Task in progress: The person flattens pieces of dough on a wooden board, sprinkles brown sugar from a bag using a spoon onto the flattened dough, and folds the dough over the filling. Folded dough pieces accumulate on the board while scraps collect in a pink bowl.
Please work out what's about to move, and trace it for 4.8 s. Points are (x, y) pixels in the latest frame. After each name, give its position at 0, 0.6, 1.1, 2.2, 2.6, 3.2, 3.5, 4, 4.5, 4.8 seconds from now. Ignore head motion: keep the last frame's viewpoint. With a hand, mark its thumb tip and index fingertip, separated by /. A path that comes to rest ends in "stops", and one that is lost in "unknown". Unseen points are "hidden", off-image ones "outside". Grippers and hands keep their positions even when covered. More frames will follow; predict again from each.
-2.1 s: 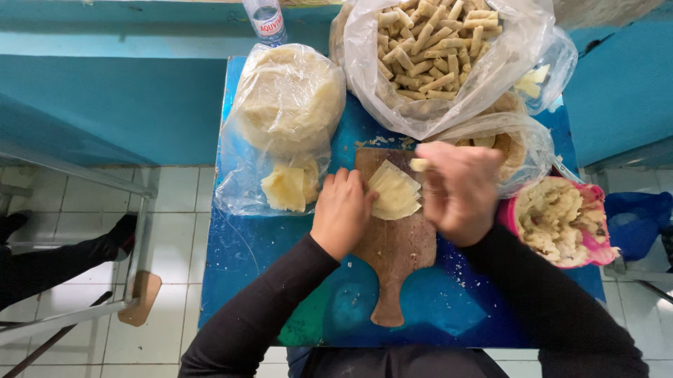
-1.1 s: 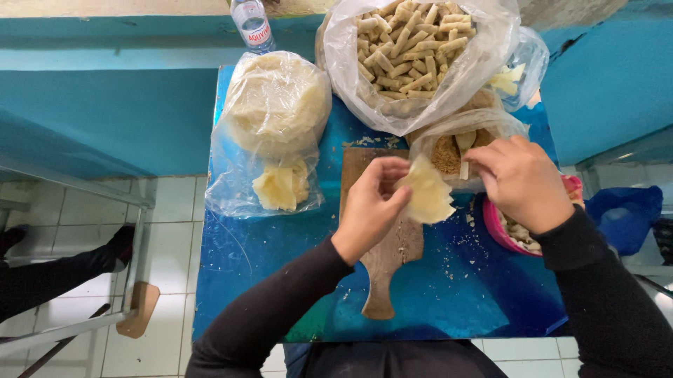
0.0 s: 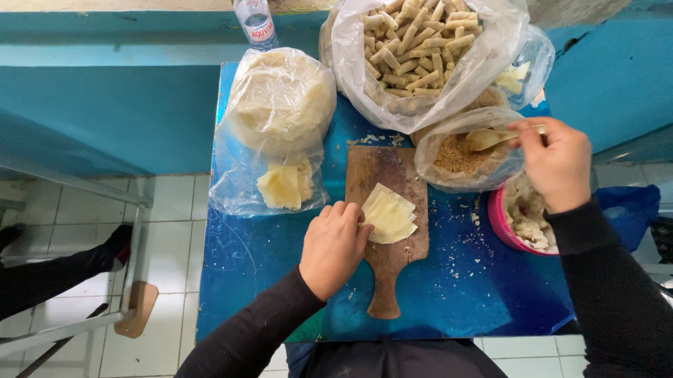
white plastic spoon: (498, 136) (490, 145) (483, 161) (470, 143) stops
thin pale dough wrapper: (388, 214) (388, 214) (388, 214) (393, 212) (390, 211) (389, 208) (388, 208) (387, 205) stops
left hand: (370, 228)/(359, 222) (369, 230)/(360, 225) (370, 230)/(364, 227) (382, 222)/(382, 213) (383, 226)/(384, 216) (381, 231)/(388, 219) (379, 239)/(389, 228) (388, 236)/(387, 224) (379, 219)/(379, 214) (380, 224)/(383, 219)
right hand: (522, 124)/(512, 128) (506, 135)/(498, 136) (528, 154)/(514, 154) (473, 179)/(496, 141) (409, 228)/(416, 225) (405, 231)/(409, 212) (408, 226)/(406, 210) (401, 227)/(402, 220) (398, 218)/(403, 212) (398, 223)/(395, 214)

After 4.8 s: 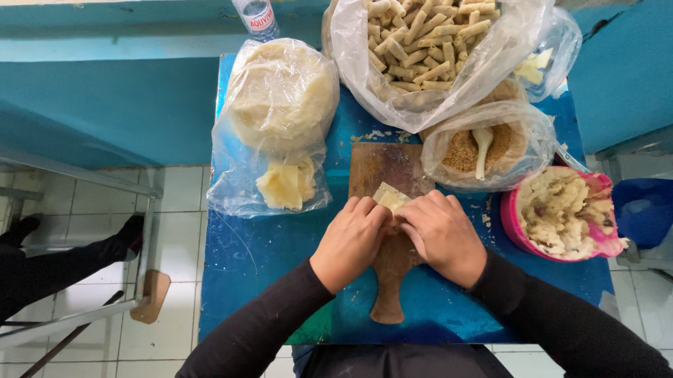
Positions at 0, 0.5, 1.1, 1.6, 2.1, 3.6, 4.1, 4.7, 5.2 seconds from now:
white plastic spoon: (483, 148) (483, 148) (483, 148) (483, 148) (483, 148) (500, 136) (478, 171) (409, 210) (516, 138)
thin pale dough wrapper: (391, 202) (390, 201) (389, 205) (385, 194) (406, 152) hidden hidden hidden hidden
left hand: (383, 228)/(386, 223) (380, 219)/(384, 214) (375, 220)/(380, 209) (372, 213)/(378, 197) (371, 216)/(370, 203) (374, 216)/(368, 217) (373, 216)/(366, 215) (371, 222)/(363, 222) (379, 222)/(371, 223)
right hand: (402, 227)/(400, 218) (407, 218)/(401, 212) (401, 217)/(399, 207) (409, 217)/(391, 197) (424, 174)/(426, 162) (524, 132)/(515, 129) (526, 166)/(513, 161) (442, 224)/(436, 217) (541, 147)/(543, 134)

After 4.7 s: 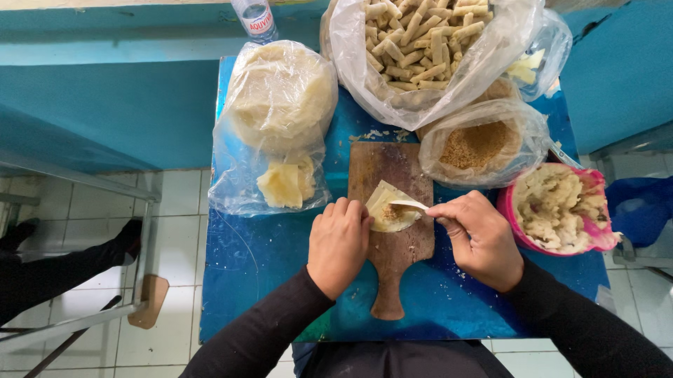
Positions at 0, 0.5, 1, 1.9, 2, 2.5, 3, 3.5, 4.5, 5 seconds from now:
white plastic spoon: (408, 207) (511, 135) (490, 143) stops
thin pale dough wrapper: (391, 208) (391, 208) (393, 203) (395, 205) (397, 205) (395, 211) (392, 215) (396, 215) (405, 225) (404, 222)
left hand: (370, 219)/(362, 219) (378, 218)/(370, 219) (382, 218)/(387, 205) (386, 236)/(389, 220) (391, 237)/(389, 220) (387, 211)/(381, 208) (378, 219)/(384, 211) (382, 206)/(383, 203) (381, 209)/(383, 208) (380, 204)/(379, 205)
right hand: (441, 218)/(434, 212) (535, 142)/(537, 129) (412, 217)/(420, 213) (409, 228)/(403, 218) (405, 220)/(404, 215) (398, 208)/(408, 208) (401, 217)/(398, 211) (403, 207)/(398, 200) (402, 204)/(398, 202) (400, 200)/(394, 197)

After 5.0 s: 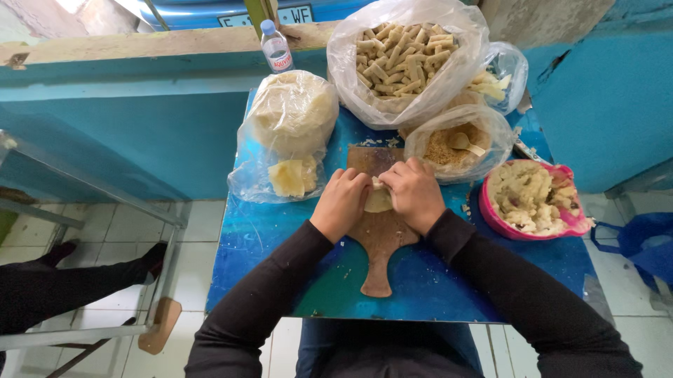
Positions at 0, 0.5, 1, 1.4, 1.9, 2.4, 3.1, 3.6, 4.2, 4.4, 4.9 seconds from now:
white plastic spoon: (465, 144) (465, 144) (465, 144) (465, 144) (464, 133) (470, 135) (383, 199) (451, 148) stops
thin pale dough wrapper: (377, 183) (374, 180) (402, 83) hidden hidden hidden hidden hidden hidden hidden hidden
left hand: (368, 188)/(367, 189) (361, 196)/(354, 187) (361, 200)/(354, 196) (361, 200)/(351, 196) (366, 202)/(358, 188) (361, 200)/(358, 186) (358, 197)/(357, 184) (359, 194)/(364, 180) (368, 200)/(371, 179) (366, 204)/(373, 187) (373, 212)/(370, 201)
right hand: (384, 184)/(380, 182) (389, 179)/(372, 168) (418, 98)/(416, 90) (457, 163)/(479, 145) (470, 123)/(472, 119) (503, 119)/(493, 124) (407, 218)/(385, 210) (458, 160)/(460, 127) (390, 190)/(393, 184) (392, 186)/(389, 178) (385, 200)/(385, 196)

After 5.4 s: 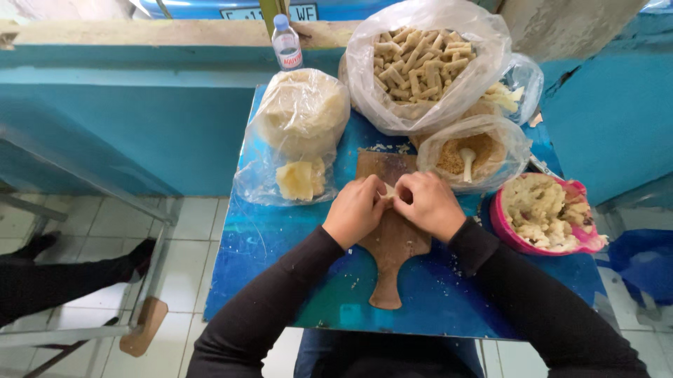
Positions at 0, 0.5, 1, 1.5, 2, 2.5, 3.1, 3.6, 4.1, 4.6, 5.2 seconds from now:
thin pale dough wrapper: (388, 192) (388, 190) (386, 187) (386, 185) (382, 174) (434, 62) hidden hidden hidden hidden hidden
speckled dough wrapper: hidden hidden hidden hidden (311, 169) (332, 176) (384, 189) (386, 185) (388, 172) stops
small torn dough scrap: hidden hidden hidden hidden hidden hidden (381, 223) (352, 204) (369, 203) (375, 212) (381, 198)
left hand: (383, 199)/(380, 193) (381, 198)/(381, 196) (379, 196)/(379, 191) (377, 189)/(378, 185) (295, 170)/(300, 152) (326, 178)/(321, 174) (384, 208)/(387, 189) (348, 214)/(354, 197) (361, 189)/(377, 183) (365, 197)/(374, 180) (358, 186)/(379, 209)
right hand: (396, 198)/(401, 194) (399, 196)/(395, 194) (397, 195)/(395, 191) (392, 187)/(390, 183) (392, 184)/(384, 170) (427, 97)/(453, 49) (398, 187)/(400, 186) (396, 178)/(399, 175) (381, 191)/(388, 179) (386, 198)/(386, 181) (395, 204)/(390, 196)

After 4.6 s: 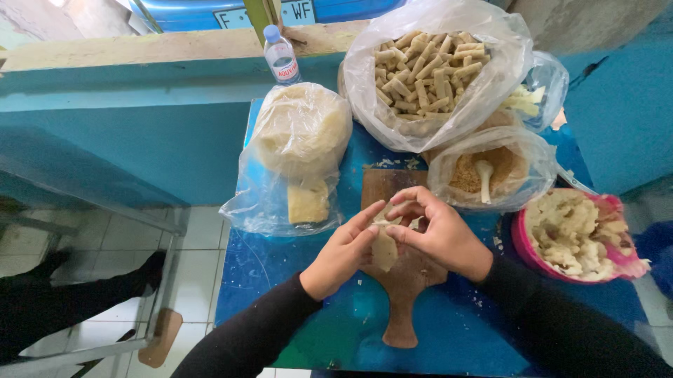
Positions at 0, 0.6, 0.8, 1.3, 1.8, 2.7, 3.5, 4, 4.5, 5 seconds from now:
small torn dough scrap: (384, 246) (390, 237) (388, 223) (385, 216) (401, 220) (400, 215) (397, 225) (397, 225) (397, 225) hidden
small torn dough scrap: hidden hidden hidden hidden hidden hidden hidden hidden (290, 205) (382, 214)
left hand: (372, 229)/(381, 205) (364, 215)/(388, 238) (374, 228)/(381, 217) (381, 235)/(377, 205) (372, 225)/(364, 208) (394, 225)/(387, 196) (289, 247)/(281, 228) (290, 218)/(308, 174) (296, 211)/(286, 162) (379, 229)/(366, 185)
right hand: (395, 230)/(395, 210) (406, 240)/(400, 232) (409, 244)/(398, 236) (398, 240)/(397, 223) (411, 224)/(408, 221) (411, 216)/(406, 188) (414, 212)/(414, 208) (409, 217)/(411, 205) (405, 219)/(405, 210) (392, 246)/(398, 233)

